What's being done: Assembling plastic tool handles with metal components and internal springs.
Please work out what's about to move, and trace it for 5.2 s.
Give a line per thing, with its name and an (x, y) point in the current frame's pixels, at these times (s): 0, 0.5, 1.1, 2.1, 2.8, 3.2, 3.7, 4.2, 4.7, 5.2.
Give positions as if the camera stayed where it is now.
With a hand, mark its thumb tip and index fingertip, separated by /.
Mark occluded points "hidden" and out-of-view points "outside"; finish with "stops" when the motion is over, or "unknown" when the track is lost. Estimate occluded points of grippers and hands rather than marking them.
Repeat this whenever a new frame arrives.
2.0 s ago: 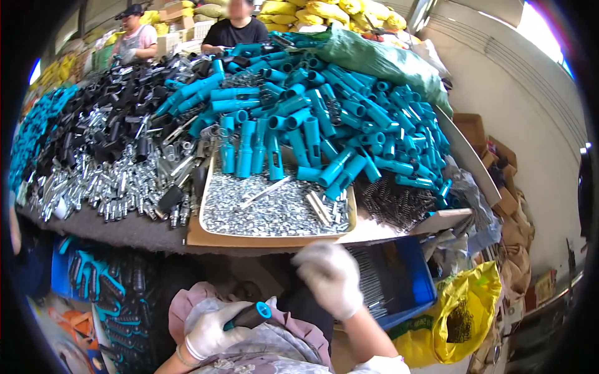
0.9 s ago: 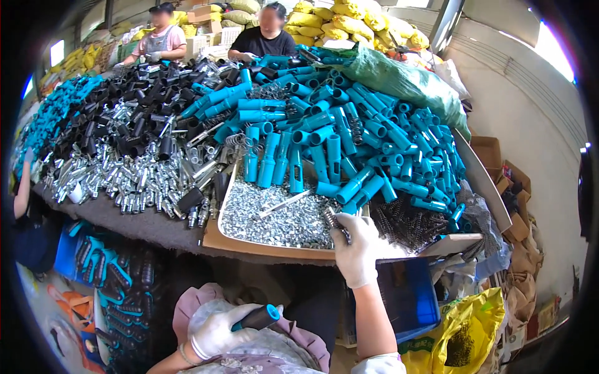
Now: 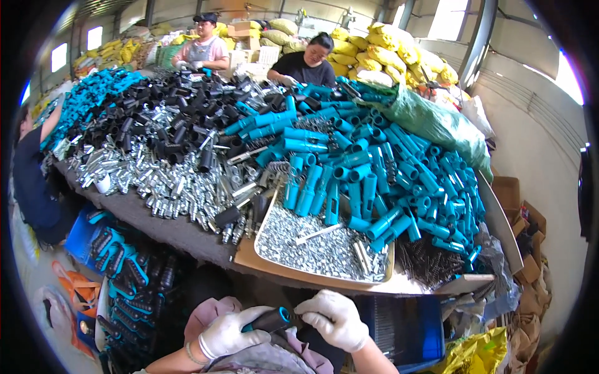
black and teal tube assembly: (270, 321) (261, 319) hidden (244, 281) hidden hidden hidden (252, 248) (233, 283) (253, 331)
dark coil spring: (295, 317) (289, 310) hidden hidden hidden hidden hidden hidden (253, 265) (279, 326)
teal pistol-grip handle: hidden hidden hidden hidden hidden hidden hidden hidden (343, 189) (327, 293)
left hand: (272, 338)/(272, 310) (263, 334)/(264, 304) (270, 335)/(273, 311) (248, 296)/(247, 272) (217, 249)/(230, 259) (235, 259)/(242, 250) (243, 262)/(247, 241) (254, 264)/(252, 234) (235, 301)/(236, 275) (252, 349)/(252, 320)
right hand: (303, 317)/(299, 310) (303, 268)/(299, 265) (301, 257)/(305, 254) (354, 202)/(354, 201) (378, 97)/(382, 99) (331, 110)/(332, 107) unknown

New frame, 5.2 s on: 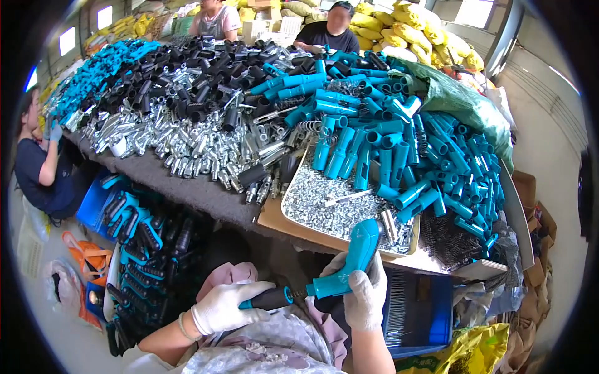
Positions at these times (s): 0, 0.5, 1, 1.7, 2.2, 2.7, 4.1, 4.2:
black and teal tube assembly: (271, 299) (266, 309) (267, 316) (254, 331) (253, 323) (257, 311) (267, 292) (268, 286)
teal pistol-grip handle: (356, 260) (325, 314) (323, 307) (317, 322) (304, 319) (298, 307) (318, 301) (307, 315)
left hand: (268, 319)/(271, 287) (260, 326)/(272, 296) (256, 324)/(272, 308) (251, 324)/(258, 315) (237, 321)/(247, 314) (245, 316)/(252, 305) (263, 289)/(259, 283) (262, 273)/(261, 268)
right hand: (355, 273)/(347, 246) (311, 322)/(297, 298) (308, 325)/(288, 310) (299, 302)/(316, 270) (308, 275)/(291, 263) (282, 296)/(281, 286) (267, 298)/(267, 271) (270, 293)/(270, 267)

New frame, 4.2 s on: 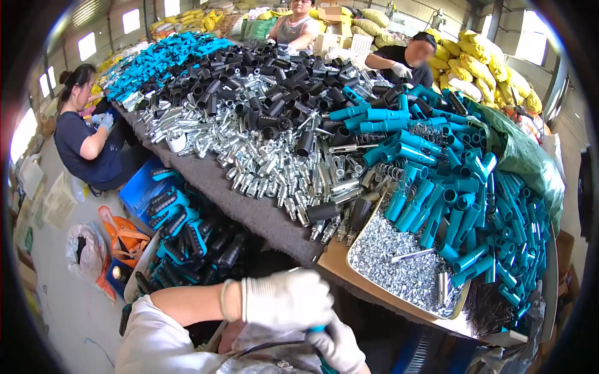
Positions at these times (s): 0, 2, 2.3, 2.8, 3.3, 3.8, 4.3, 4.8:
black and teal tube assembly: (314, 327) (316, 339) (315, 343) (310, 345) (314, 345) (311, 340) (316, 347) (316, 346)
teal pistol-grip handle: (343, 361) (378, 373) (374, 371) (378, 369) (382, 366) (383, 367) (383, 365) (382, 360)
left hand: (311, 315)/(311, 309) (296, 325)/(297, 319) (297, 334)/(302, 329) (295, 349)/(304, 333) (294, 344)/(304, 336) (291, 330)/(297, 314) (290, 356)/(302, 352) (309, 346)/(312, 334)
right hand: (314, 335)/(319, 307) (312, 347)/(320, 326) (307, 351)/(316, 332) (308, 358)/(314, 338) (310, 356)/(316, 334) (312, 355)/(320, 333) (311, 357)/(319, 334) (313, 359)/(321, 338)

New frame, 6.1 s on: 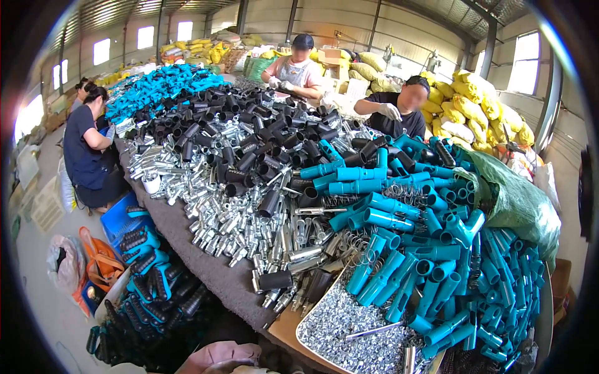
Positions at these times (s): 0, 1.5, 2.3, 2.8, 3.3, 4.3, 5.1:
black and teal tube assembly: hidden (288, 373) (135, 227) hidden hidden hidden hidden
silver metal sleeve: hidden hidden hidden hidden (298, 234) (255, 359) (221, 353)
thin metal rod: hidden hidden hidden hidden (311, 227) (275, 352) (225, 357)
left hand: outside outside/(280, 370) (145, 233)/(146, 220) (184, 251)/(186, 246) (289, 235)/(295, 233) outside/(259, 364) (236, 372)/(238, 359)
right hand: (313, 323)/(308, 318) (302, 348)/(301, 342) outside (287, 340)/(284, 331) (321, 232)/(324, 232) (247, 367)/(250, 351) (389, 208)/(394, 196)

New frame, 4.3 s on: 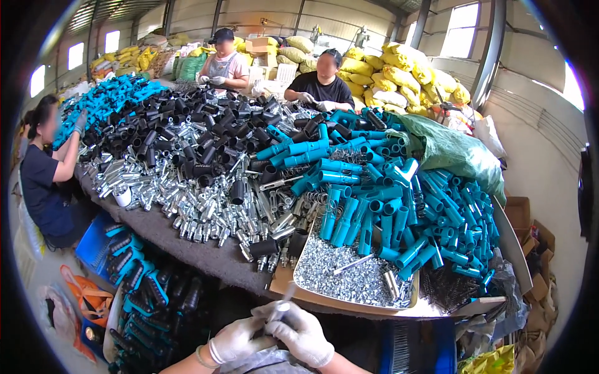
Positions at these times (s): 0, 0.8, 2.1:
silver metal sleeve: (267, 323) (240, 323) (249, 338)
thin metal rod: (284, 303) (245, 325) (249, 337)
tangled silver springs: (347, 157) (339, 157) (291, 335)
left hand: (275, 343)/(271, 327) (258, 337)/(256, 321) (274, 340)/(268, 325)
right hand: (267, 325)/(263, 311) (336, 168)/(338, 158) (314, 343)/(288, 333)

